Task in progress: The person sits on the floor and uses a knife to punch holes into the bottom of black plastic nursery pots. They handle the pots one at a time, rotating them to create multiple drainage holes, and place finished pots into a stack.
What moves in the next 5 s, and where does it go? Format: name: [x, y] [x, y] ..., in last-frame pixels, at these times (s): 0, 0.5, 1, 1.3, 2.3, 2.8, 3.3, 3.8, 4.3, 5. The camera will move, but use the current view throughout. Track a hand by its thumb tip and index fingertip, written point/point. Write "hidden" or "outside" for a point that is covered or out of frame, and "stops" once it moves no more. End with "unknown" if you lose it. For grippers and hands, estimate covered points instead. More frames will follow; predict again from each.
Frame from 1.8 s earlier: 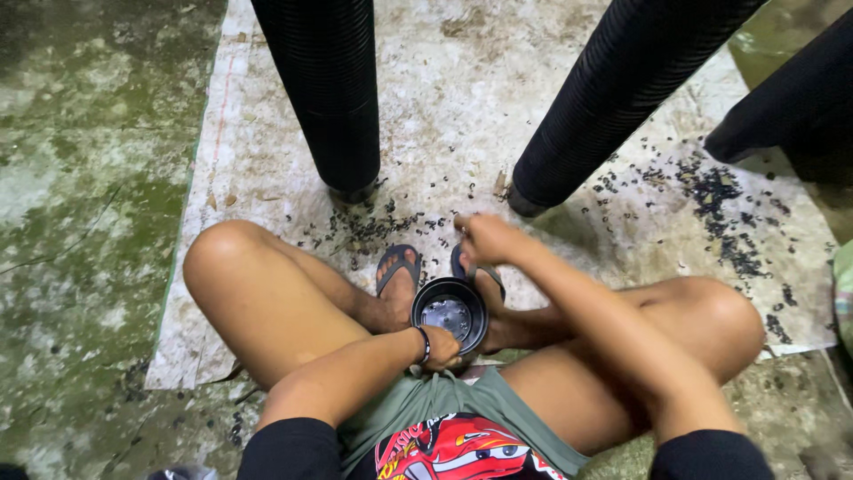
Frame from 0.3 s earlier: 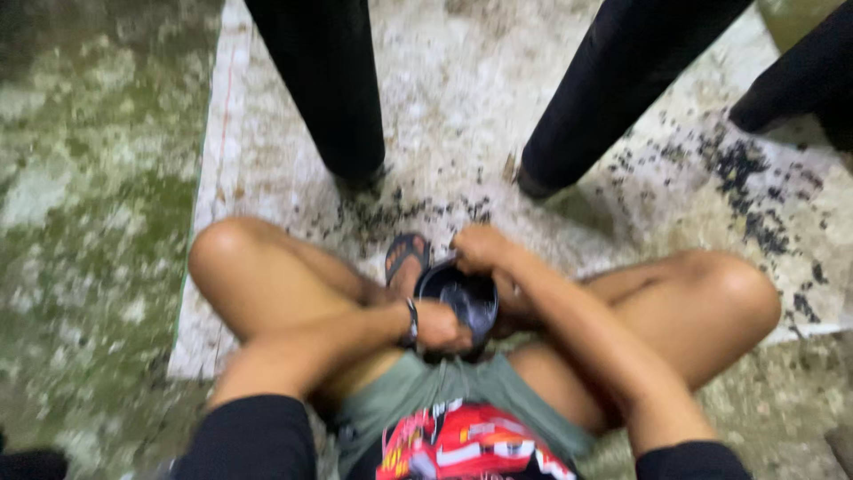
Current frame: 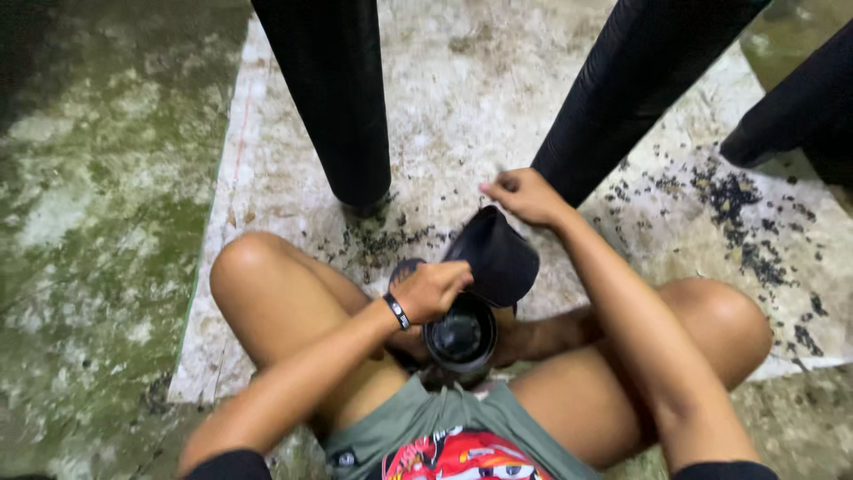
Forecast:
small knife: [498, 176] [520, 176] [489, 228] [492, 225] [498, 245] [483, 269] [486, 265] stops
black plastic nursery pot: [492, 257] [477, 214] [468, 250] [464, 241] [469, 271] [468, 285] [465, 285] [456, 275] [465, 277] [455, 278]
left hand: [469, 279]/[463, 277] [438, 236]/[457, 225] [480, 304]/[441, 202] [475, 291]/[435, 198] [470, 316]/[458, 227] [466, 330]/[463, 238] [464, 330]/[464, 239] [458, 322]/[469, 238] [470, 319]/[464, 233] [463, 322]/[471, 242]
right hand: [482, 190]/[495, 201] [499, 243]/[517, 160] [477, 308]/[478, 193] [493, 253]/[504, 214] [513, 240]/[519, 235] [496, 257]/[491, 244] [501, 255]/[497, 235] [490, 266]/[509, 263] [509, 255]/[510, 249] [485, 261]/[511, 272]

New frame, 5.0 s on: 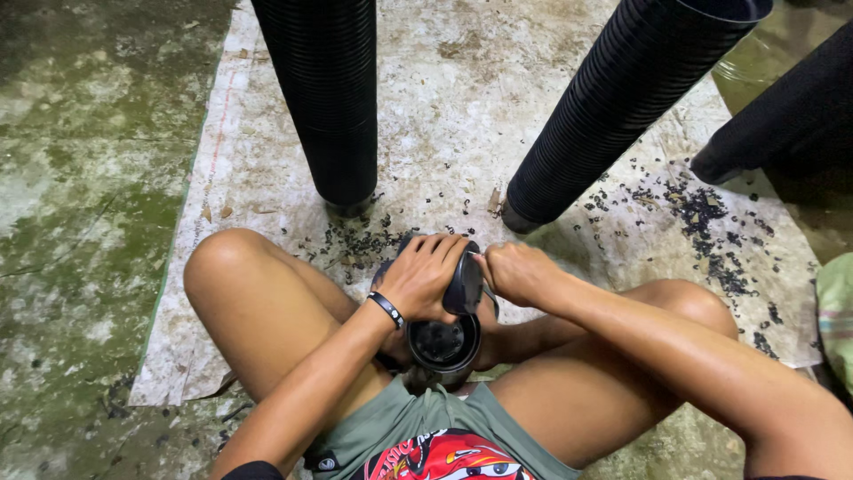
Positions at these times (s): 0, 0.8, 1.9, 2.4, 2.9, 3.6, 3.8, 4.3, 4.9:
small knife: [478, 260] [477, 247] [468, 246] [476, 238] [475, 272] [501, 204] [519, 219] [580, 185] [581, 221]
black plastic nursery pot: [446, 275] [441, 249] [459, 249] [453, 245] [448, 225] [456, 245] [460, 254] [482, 241] [509, 239]
left hand: [453, 319]/[463, 238] [451, 287]/[470, 231] [468, 294]/[438, 207] [468, 286]/[441, 210] [453, 256]/[462, 228] [461, 290]/[434, 207] [463, 298]/[440, 208] [480, 304]/[471, 179] [513, 302]/[496, 179]
right hand: [475, 258]/[501, 270] [482, 250]/[500, 264] [480, 251]/[493, 250] [485, 241]/[499, 259] [473, 264]/[490, 290] [511, 215]/[526, 212] [529, 221]/[550, 213] [600, 187]/[630, 178] [595, 227]/[634, 220]

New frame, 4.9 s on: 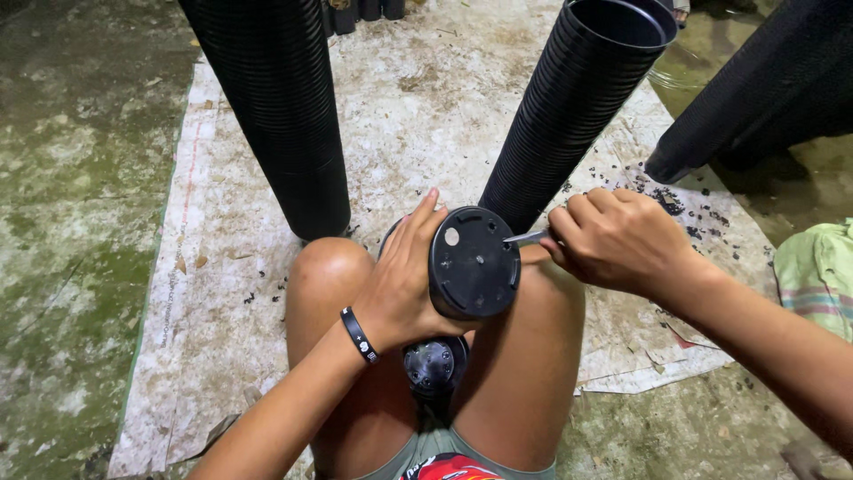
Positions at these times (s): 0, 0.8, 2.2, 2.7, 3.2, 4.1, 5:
small knife: [532, 237] [517, 235] [539, 248] [548, 250] [538, 268] [548, 264] [564, 263]
black plastic nursery pot: [464, 263] [473, 259] [474, 260] [477, 267] [475, 267] [476, 264] [488, 260]
left hand: [476, 323]/[443, 207] [478, 310]/[455, 206] [494, 298]/[487, 237] [496, 303]/[488, 245] [496, 302]/[489, 250] [496, 305]/[485, 247] [495, 317]/[458, 208]
right hand: [545, 241]/[579, 231] [521, 239]/[576, 227] [569, 256]/[574, 253] [558, 267]/[577, 252] [554, 271]/[552, 280] [569, 278]/[573, 259] [587, 283]/[603, 266]

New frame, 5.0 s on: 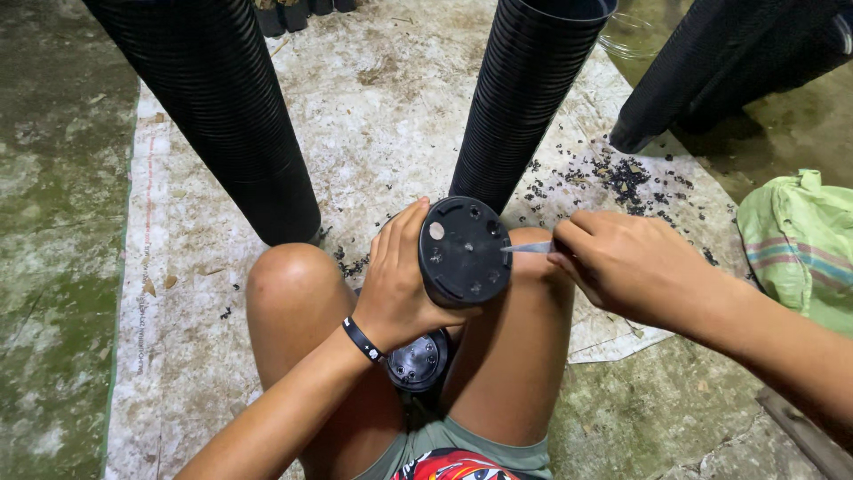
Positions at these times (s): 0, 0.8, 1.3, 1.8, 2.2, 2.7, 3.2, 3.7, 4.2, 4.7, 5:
small knife: [534, 248] [501, 233] [525, 224] [508, 282] [493, 288] [491, 287] [499, 301] [506, 303] [505, 319] stops
left hand: [473, 309]/[422, 204] [476, 312]/[424, 207] [474, 310]/[420, 204] [475, 310]/[421, 203] [475, 310]/[420, 205] [475, 306]/[426, 213] [466, 281]/[469, 247] [462, 286]/[473, 258] [466, 289]/[479, 265] [470, 292]/[484, 272] [464, 285]/[478, 262]
right hand: [559, 265]/[573, 246] [515, 244]/[507, 226] [544, 246]/[555, 225] [553, 283]/[557, 265] [534, 283]/[543, 265] [506, 290]/[552, 286] [513, 306]/[544, 325] [553, 319]/[558, 312] [513, 313]/[532, 346] [514, 329]/[533, 352] [511, 341]/[527, 353]

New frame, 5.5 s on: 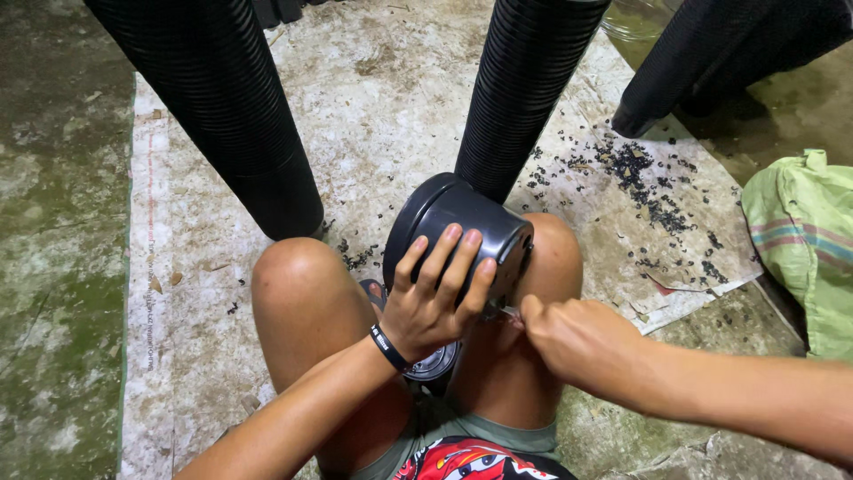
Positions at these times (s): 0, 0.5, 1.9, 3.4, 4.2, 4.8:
small knife: [508, 316] [510, 298] outside hidden hidden hidden
black plastic nursery pot: [458, 243] [449, 239] outside outside stops
black plastic nursery pot: [433, 359] [433, 359] [433, 359] [424, 341] [424, 344] [371, 210]
left hand: [473, 282]/[487, 258] [463, 271]/[466, 234] [466, 310]/[458, 294] [435, 389]/[421, 375] [431, 389]/[419, 383] [376, 240]/[403, 229]
right hand: [544, 329]/[550, 322] [512, 318]/[529, 328] outside [422, 311]/[428, 297] [426, 310]/[428, 302] [419, 240]/[422, 233]

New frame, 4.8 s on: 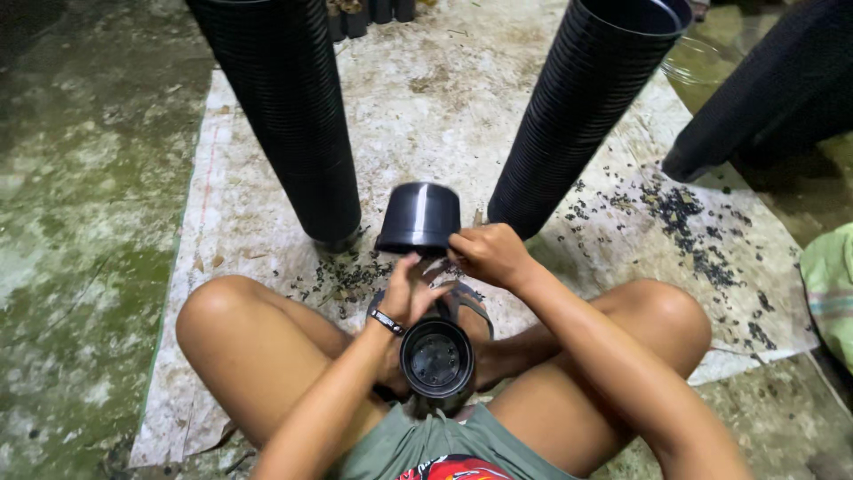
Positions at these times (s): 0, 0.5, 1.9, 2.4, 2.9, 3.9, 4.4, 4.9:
small knife: hidden hidden [459, 260] [448, 265] [456, 266] [464, 275] [461, 269] [465, 286]
black plastic nursery pot: [418, 220] [418, 249] [415, 265] [418, 284] [421, 299] [413, 276] [415, 273] [420, 263]
left hand: [414, 250]/[440, 244] [421, 273]/[438, 261] [433, 308]/[387, 223] [436, 329]/[414, 240] [440, 347]/[421, 250] [426, 305]/[450, 255] [433, 311]/[446, 250] [440, 284]/[453, 253]
right hand: [455, 256]/[459, 250] [464, 254]/[492, 222] [461, 263]/[475, 254] [454, 267]/[468, 250] [459, 267]/[476, 259] [466, 272]/[489, 299] [467, 270]/[485, 279] [468, 280]/[485, 309]

